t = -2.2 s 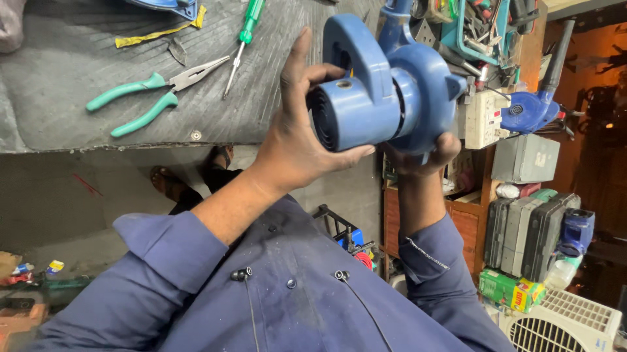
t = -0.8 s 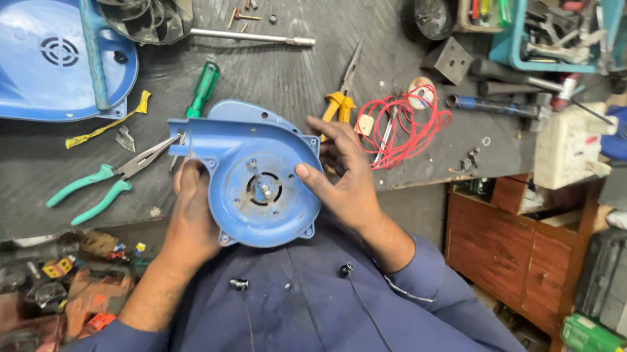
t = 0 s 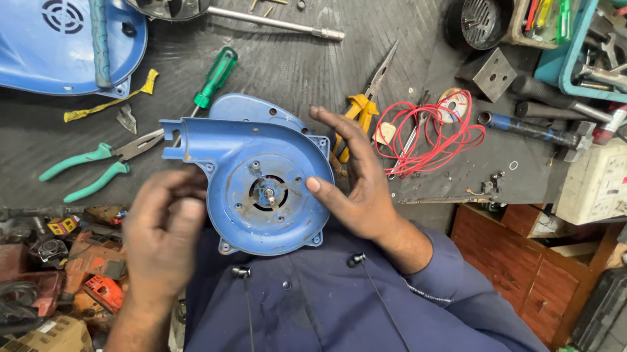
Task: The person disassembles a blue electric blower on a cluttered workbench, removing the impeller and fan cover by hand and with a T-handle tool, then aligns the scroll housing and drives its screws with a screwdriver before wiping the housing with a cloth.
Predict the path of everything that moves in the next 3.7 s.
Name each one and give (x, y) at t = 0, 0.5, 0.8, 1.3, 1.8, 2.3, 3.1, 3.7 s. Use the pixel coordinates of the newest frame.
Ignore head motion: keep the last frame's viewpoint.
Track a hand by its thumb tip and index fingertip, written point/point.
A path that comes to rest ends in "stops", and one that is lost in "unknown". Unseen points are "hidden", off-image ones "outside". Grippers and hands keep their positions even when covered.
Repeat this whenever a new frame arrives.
left hand: (196, 199)/(188, 170) (223, 204)/(209, 184) (226, 211)/(213, 190) (230, 211)/(221, 195) (229, 213)/(224, 202) (227, 216)/(219, 208) (229, 219)/(216, 203) (231, 217)/(213, 210)
right hand: (310, 182)/(325, 117) (303, 187)/(315, 146) (304, 186)/(316, 141) (305, 185)/(320, 135) (302, 186)/(319, 133) (300, 185)/(313, 134) (296, 182)/(314, 116) (289, 190)/(302, 134)

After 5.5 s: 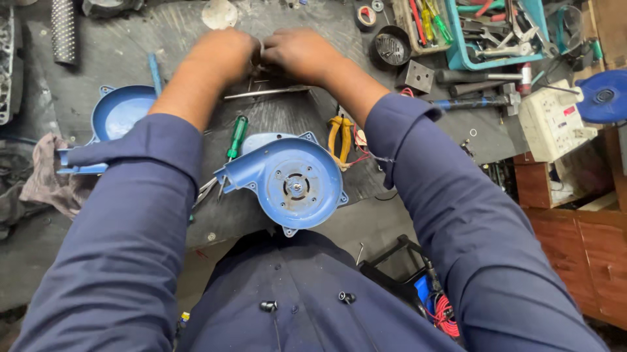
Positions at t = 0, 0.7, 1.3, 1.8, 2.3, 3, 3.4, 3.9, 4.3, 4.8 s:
black impeller: hidden hidden (198, 85) (198, 85) (198, 85) (198, 85) (198, 85) (186, 84) (177, 84) (164, 83)
T-handle socket wrench: (235, 96) (235, 96) (235, 96) (235, 96) (235, 96) (235, 96) (235, 96) (243, 94) (238, 124) (200, 135)
left hand: (267, 67)/(269, 53) (248, 60)/(249, 50) (280, 214)/(273, 209) (289, 213)/(282, 209) (290, 212)/(280, 213) (291, 207)/(273, 208) (290, 207)/(282, 189) (231, 81)/(231, 83) (233, 120)/(212, 103) (224, 61)/(224, 64)
right hand: (243, 63)/(237, 59) (243, 81)/(245, 82) (264, 80)/(258, 72) (320, 167)/(317, 156) (321, 172)/(315, 163) (316, 172)/(315, 163) (313, 176)/(314, 166) (298, 124)/(295, 110) (259, 91)/(262, 91) (269, 85)/(264, 83)

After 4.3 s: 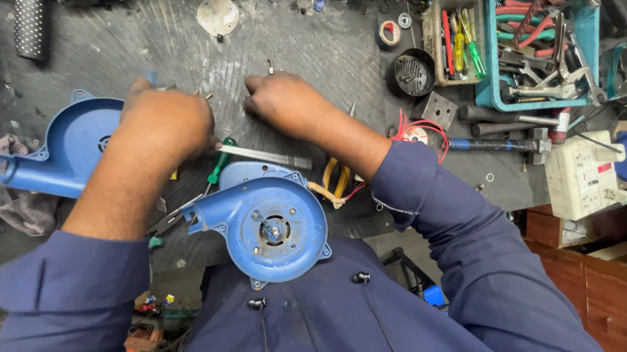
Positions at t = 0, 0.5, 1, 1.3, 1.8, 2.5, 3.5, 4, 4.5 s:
black impeller: (154, 99) (139, 97) (171, 109) stops
T-handle socket wrench: (223, 148) (174, 157) stops
left hand: (218, 144)/(197, 121) (212, 78)/(213, 80) (243, 135)/(238, 125) (251, 222)/(247, 214) (254, 228)/(248, 219) (251, 227)/(248, 219) (265, 225)/(247, 218) (261, 226)/(252, 221) (263, 224)/(248, 217)
right hand: (252, 111)/(257, 111) (262, 109)/(258, 105) (285, 117)/(286, 115) (296, 132)/(292, 126) (313, 251)/(310, 246) (302, 256)/(297, 251) (296, 262)/(298, 254) (288, 248)/(302, 253) (284, 253)/(301, 250)

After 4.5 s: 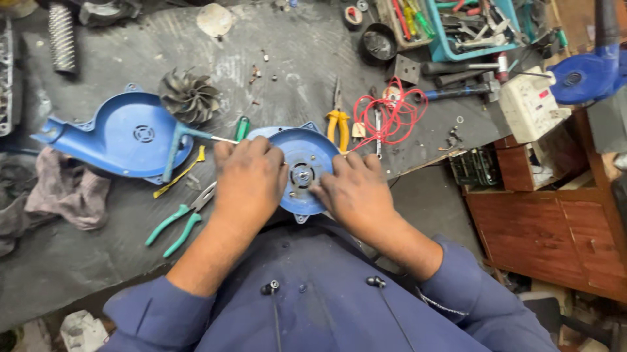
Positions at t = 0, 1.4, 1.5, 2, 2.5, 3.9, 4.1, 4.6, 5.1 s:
green screwdriver: (242, 128) (242, 128) (242, 128) (242, 128) (242, 128) (281, 137) (287, 133) (323, 132) hidden
left hand: (291, 168)/(278, 164) (242, 178)/(224, 165) (236, 170)/(223, 154) (231, 161)/(223, 154) (237, 153)/(227, 134) (281, 157)/(257, 123) (284, 149)/(265, 113) (305, 139)/(313, 114) (316, 146)/(322, 123)
right hand: (313, 192)/(327, 187) (311, 194)/(327, 177) (323, 193)/(326, 174) (332, 189)/(326, 184) (330, 193)/(327, 185) (308, 193)/(295, 151) (307, 192)/(294, 152) (296, 157)/(281, 139) (299, 168)/(290, 155)

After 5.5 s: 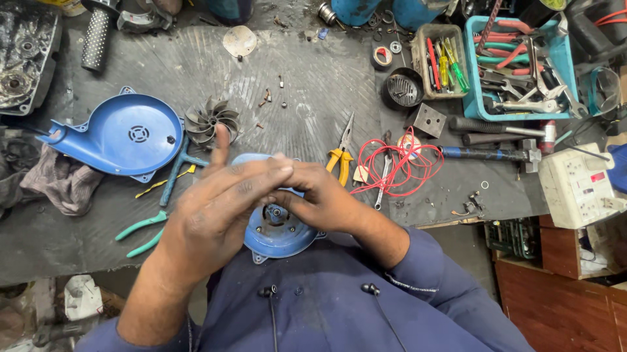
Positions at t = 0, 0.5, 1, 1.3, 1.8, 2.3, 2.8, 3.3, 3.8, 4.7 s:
green screwdriver: hidden hidden hidden hidden (264, 181) hidden hidden hidden hidden (238, 191)
left hand: (277, 193)/(283, 162) (274, 193)/(265, 154) (264, 185)/(264, 165) (260, 192)/(276, 176) (245, 174)/(257, 179) (242, 171)/(250, 190) (252, 190)/(250, 208) (241, 174)/(252, 192) (251, 163)/(261, 181) (247, 205)/(221, 172)
right hand: (267, 202)/(259, 194) (254, 202)/(259, 176) (260, 198)/(261, 179) (253, 197)/(258, 175) (291, 178)/(282, 156) (297, 178)/(281, 162) (290, 178)/(280, 162) (291, 177)/(281, 159) (289, 178)/(281, 156) (300, 234)/(297, 180)

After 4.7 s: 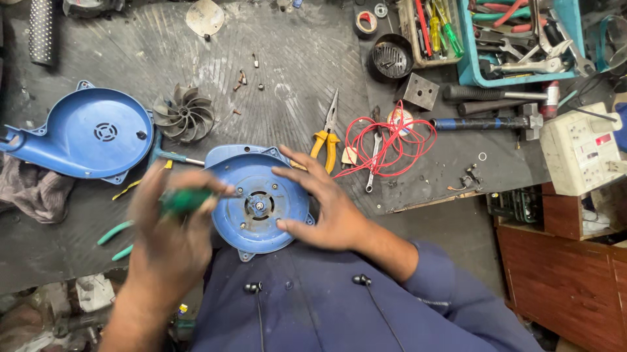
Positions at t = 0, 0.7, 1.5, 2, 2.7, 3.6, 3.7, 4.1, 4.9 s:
blue blower body with scroll housing: (257, 198) (255, 197) (251, 191) (243, 192) (239, 183) stops
green screwdriver: (188, 199) (236, 253) hidden hidden hidden hidden hidden hidden hidden
left hand: (216, 206)/(174, 176) (256, 253)/(224, 250) (307, 273)/(317, 230) (288, 250)/(316, 243) (283, 254)/(309, 245) (271, 219)/(281, 214) (296, 231)/(291, 240) (313, 242)/(297, 251) (300, 245)/(292, 246)
right hand: (284, 227)/(275, 171) (280, 230)/(275, 178) (272, 257)/(294, 165) (267, 259)/(282, 174) (269, 246)/(288, 162) (265, 237)/(294, 149) (269, 246)/(296, 158) (270, 247)/(295, 159) (265, 252)/(296, 158)

